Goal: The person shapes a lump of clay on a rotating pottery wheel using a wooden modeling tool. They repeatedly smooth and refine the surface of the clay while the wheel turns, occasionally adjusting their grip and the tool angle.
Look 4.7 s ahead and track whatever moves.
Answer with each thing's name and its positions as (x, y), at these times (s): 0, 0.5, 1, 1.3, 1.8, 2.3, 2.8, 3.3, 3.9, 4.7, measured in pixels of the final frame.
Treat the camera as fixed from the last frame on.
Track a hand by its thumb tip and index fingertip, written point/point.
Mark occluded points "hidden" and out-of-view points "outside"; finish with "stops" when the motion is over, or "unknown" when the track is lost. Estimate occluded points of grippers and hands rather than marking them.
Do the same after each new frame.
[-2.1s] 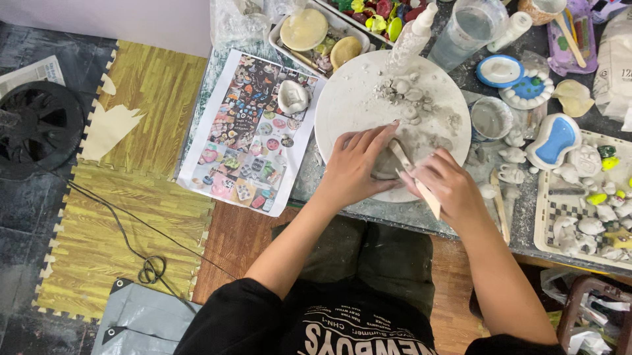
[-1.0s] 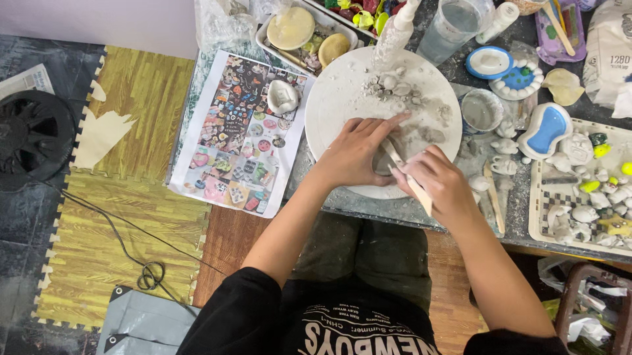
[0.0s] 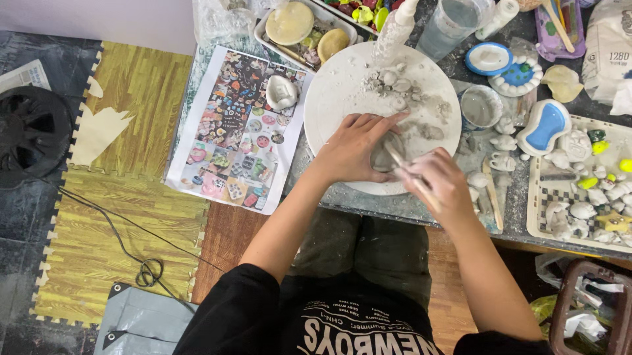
wooden modeling tool: (412, 176) (421, 190) (425, 179) (421, 174) (418, 168) (402, 166) (404, 168) (401, 172) (392, 171) (386, 190)
left hand: (394, 182)/(407, 110) (385, 190)/(408, 110) (343, 124)/(384, 91) (347, 120)/(382, 88) (346, 119)/(379, 88) (324, 108)/(360, 75) (326, 110)/(360, 76) (338, 112)/(376, 88) stops
right hand: (402, 178)/(412, 178) (405, 189)/(412, 183) (408, 181)/(407, 170) (408, 174)/(407, 164) (408, 168)/(413, 165) (393, 166)/(402, 165) (391, 164)/(401, 162) (393, 164)/(405, 165) (374, 175)/(383, 178) (381, 198)/(386, 189)

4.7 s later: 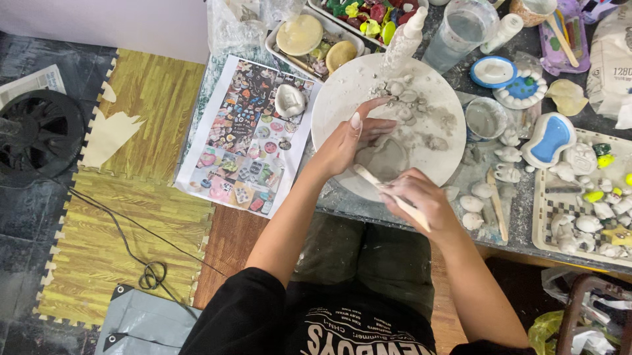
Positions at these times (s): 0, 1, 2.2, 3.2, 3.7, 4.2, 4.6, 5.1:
wooden modeling tool: (392, 196) (409, 203) (426, 197) (441, 197) (413, 189) (434, 197) (457, 198) (423, 199)
left hand: (351, 118)/(386, 98) (355, 117)/(387, 98) (378, 130)/(399, 106) (393, 181)/(401, 110) (389, 187)/(404, 112) (391, 186)/(404, 114) stops
right hand: (387, 204)/(392, 195) (397, 199)/(404, 194) (421, 200)/(424, 192) (436, 192)/(438, 189) (413, 186)/(415, 188) (424, 188)/(425, 190) (449, 187)/(448, 189) (420, 195)/(420, 199)

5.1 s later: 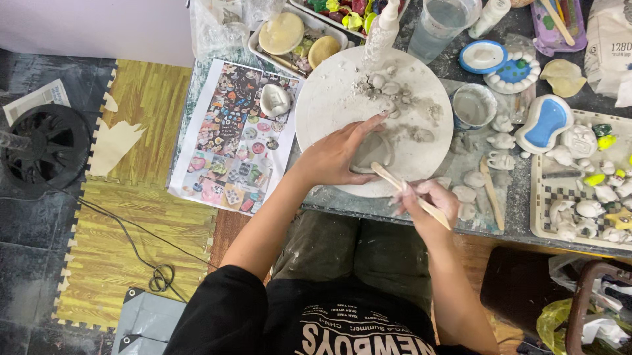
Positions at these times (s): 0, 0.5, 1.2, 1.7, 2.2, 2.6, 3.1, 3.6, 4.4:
wooden modeling tool: (411, 195) (417, 202) (405, 200) (418, 210) (432, 200) (422, 197) (428, 193) (423, 180) (432, 189)
right hand: (407, 191)/(408, 195) (410, 194)/(413, 199) (400, 194)/(405, 199) (408, 190)/(416, 202) (434, 186)/(426, 197) (416, 180)/(413, 189) (417, 183)/(416, 186) (415, 182)/(415, 181) (426, 187)/(426, 182)

